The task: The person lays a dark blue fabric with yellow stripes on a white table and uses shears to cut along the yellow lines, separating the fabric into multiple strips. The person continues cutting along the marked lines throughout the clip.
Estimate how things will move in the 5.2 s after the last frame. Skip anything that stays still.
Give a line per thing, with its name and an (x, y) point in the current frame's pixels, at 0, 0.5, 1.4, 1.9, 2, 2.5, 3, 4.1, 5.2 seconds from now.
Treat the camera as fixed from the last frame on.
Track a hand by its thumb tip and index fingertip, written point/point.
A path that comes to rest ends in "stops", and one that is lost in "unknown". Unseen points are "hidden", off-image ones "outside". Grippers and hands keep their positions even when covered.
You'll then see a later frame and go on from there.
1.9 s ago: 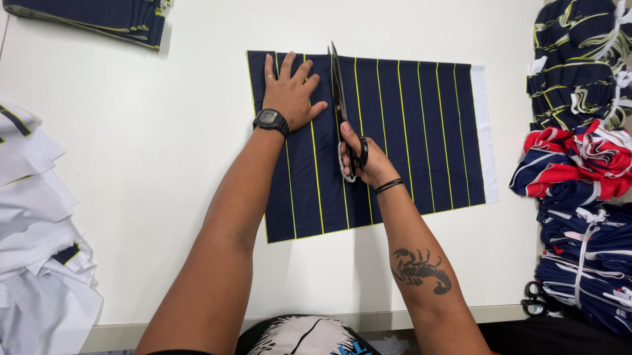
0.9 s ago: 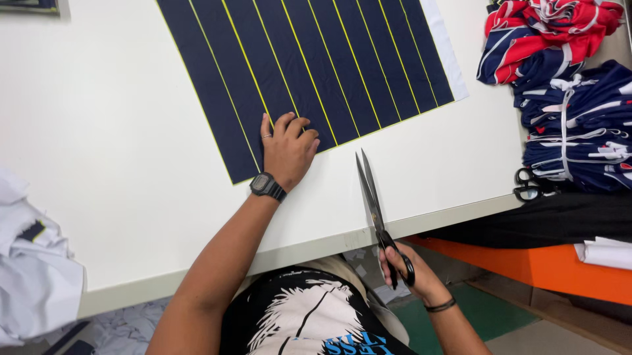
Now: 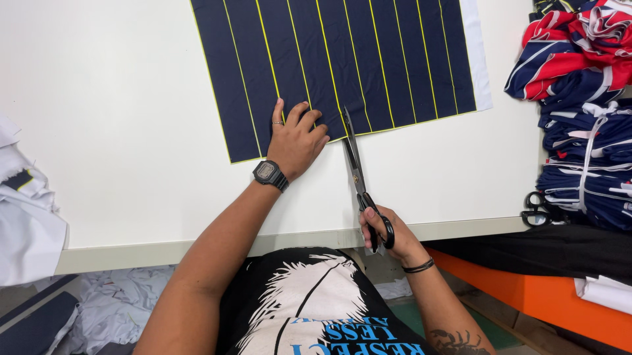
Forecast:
large black-handled shears: (359, 183) (358, 184) (356, 169) (353, 164) (353, 164) (352, 159) (349, 138) (347, 116) (347, 95)
left hand: (326, 138)/(323, 132) (327, 138)/(323, 132) (326, 138)/(323, 131) (327, 139)/(323, 132) (326, 139)/(323, 132) (327, 138)/(323, 131) (328, 139)/(324, 131) (328, 138)/(324, 131) (326, 82)/(317, 59)
right hand: (367, 207)/(363, 224) (360, 207)/(366, 227) (361, 191)/(360, 210) (357, 186)/(359, 205) (354, 186)/(358, 206) (355, 178)/(355, 199) (356, 156)/(354, 179) (354, 132)/(353, 156) (353, 109)/(352, 137)

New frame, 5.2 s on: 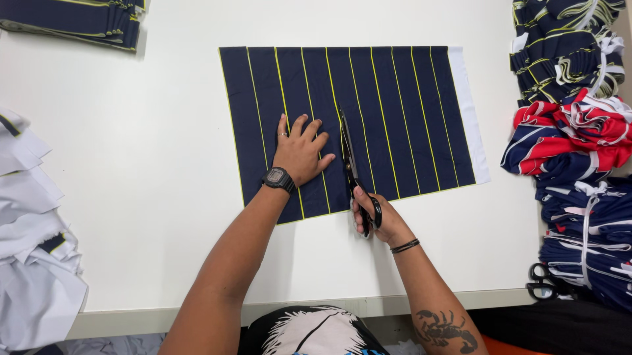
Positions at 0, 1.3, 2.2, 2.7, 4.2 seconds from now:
large black-handled shears: (352, 172) (348, 150) (343, 150) (343, 132) (337, 107)
left hand: (331, 158)/(324, 137) (332, 158)/(322, 142) (328, 117)/(321, 95) (326, 117)/(318, 95) (324, 116)/(315, 95)
right hand: (358, 186)/(355, 209) (354, 160)/(350, 185) (351, 158)/(349, 184) (346, 141)/(346, 167) (340, 118)/(342, 145)

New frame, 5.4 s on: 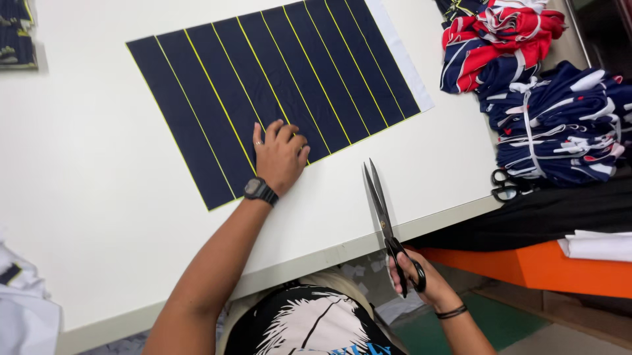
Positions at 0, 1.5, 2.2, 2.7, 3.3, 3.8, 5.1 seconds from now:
large black-handled shears: (386, 230) (359, 198) (360, 200) (352, 184) (350, 183) (344, 169) (337, 151)
left hand: (306, 148)/(303, 142) (318, 171)/(315, 163) (319, 170)/(315, 162) (319, 170)/(315, 162) (319, 170)/(315, 163) (319, 171)/(315, 164) (315, 142)/(306, 131)
right hand: (400, 252)/(391, 267) (371, 215)/(375, 232) (368, 220)/(379, 236) (364, 201)/(366, 219) (357, 202)/(366, 219) (354, 184)/(357, 204) (347, 165)/(352, 185)

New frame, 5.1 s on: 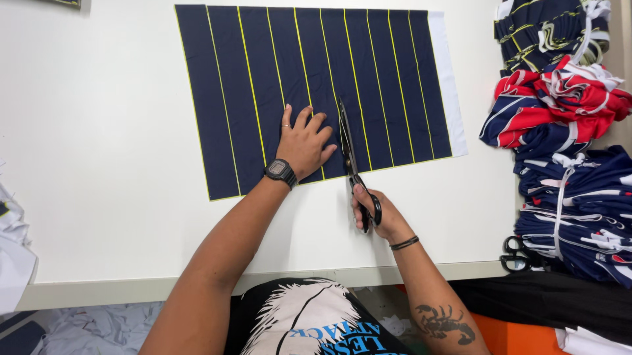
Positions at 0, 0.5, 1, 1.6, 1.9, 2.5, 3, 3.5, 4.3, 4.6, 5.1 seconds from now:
large black-handled shears: (352, 166) (349, 159) (348, 146) (345, 137) (341, 139) (342, 115) (341, 116) (340, 94) (339, 86) (339, 82) (338, 77)
left hand: (332, 148)/(328, 133) (332, 149)/(327, 135) (332, 149)/(328, 133) (331, 149)/(327, 134) (330, 121)/(325, 109) (325, 104)/(318, 87) (326, 103)/(318, 86) (324, 103)/(317, 85) (323, 72)/(316, 49) stops
right hand: (357, 184)/(355, 205) (352, 176)/(352, 197) (353, 162)/(351, 185) (345, 154)/(349, 176) (345, 154)/(349, 177) (348, 129)/(346, 155) (342, 130)/(348, 154) (344, 106)/(344, 135) (345, 96)/(344, 125) (345, 93)/(344, 122) (343, 87)/(343, 117)

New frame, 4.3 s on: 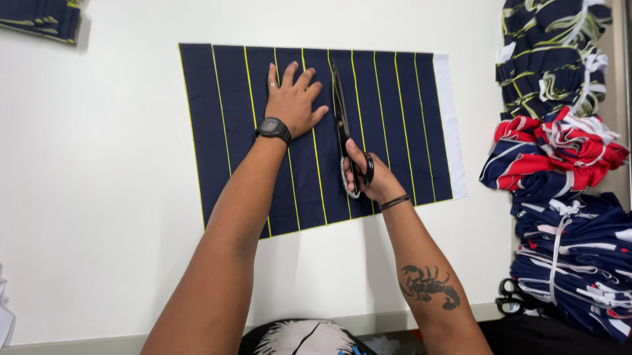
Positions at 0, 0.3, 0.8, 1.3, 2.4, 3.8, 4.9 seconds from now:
large black-handled shears: (343, 128) (342, 125) (341, 119) (340, 106) (389, 298) (375, 265) (371, 241)
left hand: (324, 110)/(317, 88) (325, 110)/(318, 87) (325, 111)/(317, 87) (325, 112)/(317, 88) (349, 198)/(346, 190) (345, 216)/(344, 207) (342, 214)/(342, 206)
right hand: (349, 139)/(346, 167) (349, 136)/(346, 164) (347, 131)/(345, 159) (340, 119)/(344, 144) (399, 328)/(387, 339) (380, 290)/(378, 307) (379, 264)/(374, 281)

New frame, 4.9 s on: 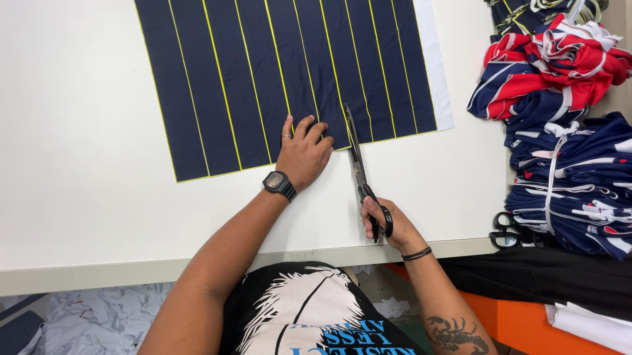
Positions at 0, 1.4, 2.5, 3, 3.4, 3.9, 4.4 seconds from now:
large black-handled shears: (360, 177) (355, 158) (351, 135) (352, 132) (351, 132) (355, 129) (350, 109)
left hand: (330, 150)/(330, 142) (332, 131)/(327, 115) (332, 131)/(327, 115) (333, 131)/(328, 115) (333, 130)/(328, 114) (335, 93)/(327, 74) (332, 93)/(324, 73)
right hand: (367, 197)/(365, 216) (361, 177)/(357, 199) (357, 153)/(354, 176) (358, 150)/(355, 173) (353, 151)/(355, 173) (364, 142)/(358, 168) (358, 122)/(355, 149)

